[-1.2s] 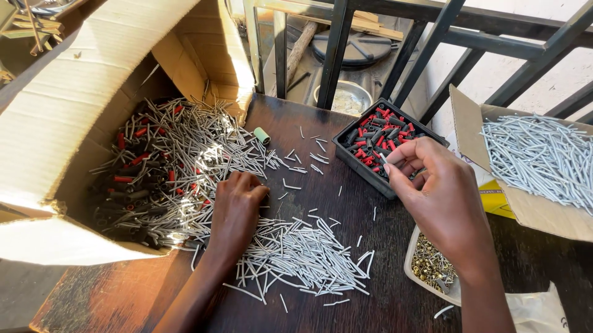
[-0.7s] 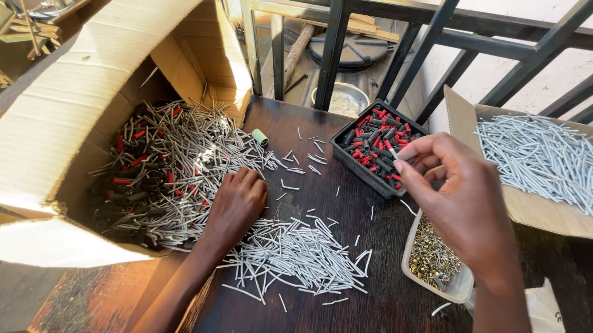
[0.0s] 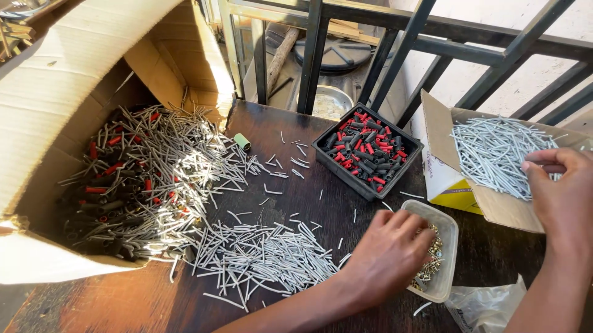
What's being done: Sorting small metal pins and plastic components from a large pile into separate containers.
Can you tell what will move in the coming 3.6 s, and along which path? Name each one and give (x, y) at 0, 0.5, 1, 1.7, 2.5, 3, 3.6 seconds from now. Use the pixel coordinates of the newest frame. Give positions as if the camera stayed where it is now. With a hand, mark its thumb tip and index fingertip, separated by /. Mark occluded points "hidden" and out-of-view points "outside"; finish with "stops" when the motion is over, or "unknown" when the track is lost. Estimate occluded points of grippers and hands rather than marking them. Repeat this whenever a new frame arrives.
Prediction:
small heap of white wire pieces: (267, 257) (267, 257) (248, 249) (261, 249) (265, 249) (281, 254) (296, 262)
left hand: (431, 258)/(428, 235) (244, 195)/(241, 183) (244, 275)/(246, 251) (258, 271)/(263, 258) (266, 330)/(270, 309) (258, 263)/(260, 244) (295, 229)/(301, 227)
right hand: (529, 162)/(529, 159) (304, 215)/(304, 209) (282, 266)/(277, 243) (293, 248)/(281, 217) (283, 292)/(281, 253) (306, 301)/(306, 286) (309, 294)/(309, 285)

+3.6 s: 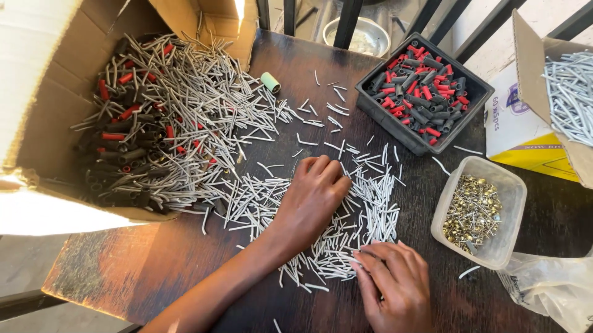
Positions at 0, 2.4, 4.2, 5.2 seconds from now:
left hand: (335, 190)/(342, 189) (348, 171)/(348, 155) (508, 223)/(503, 169) (343, 169)/(338, 170)
right hand: (353, 262)/(353, 253) (576, 169)/(572, 158) unknown

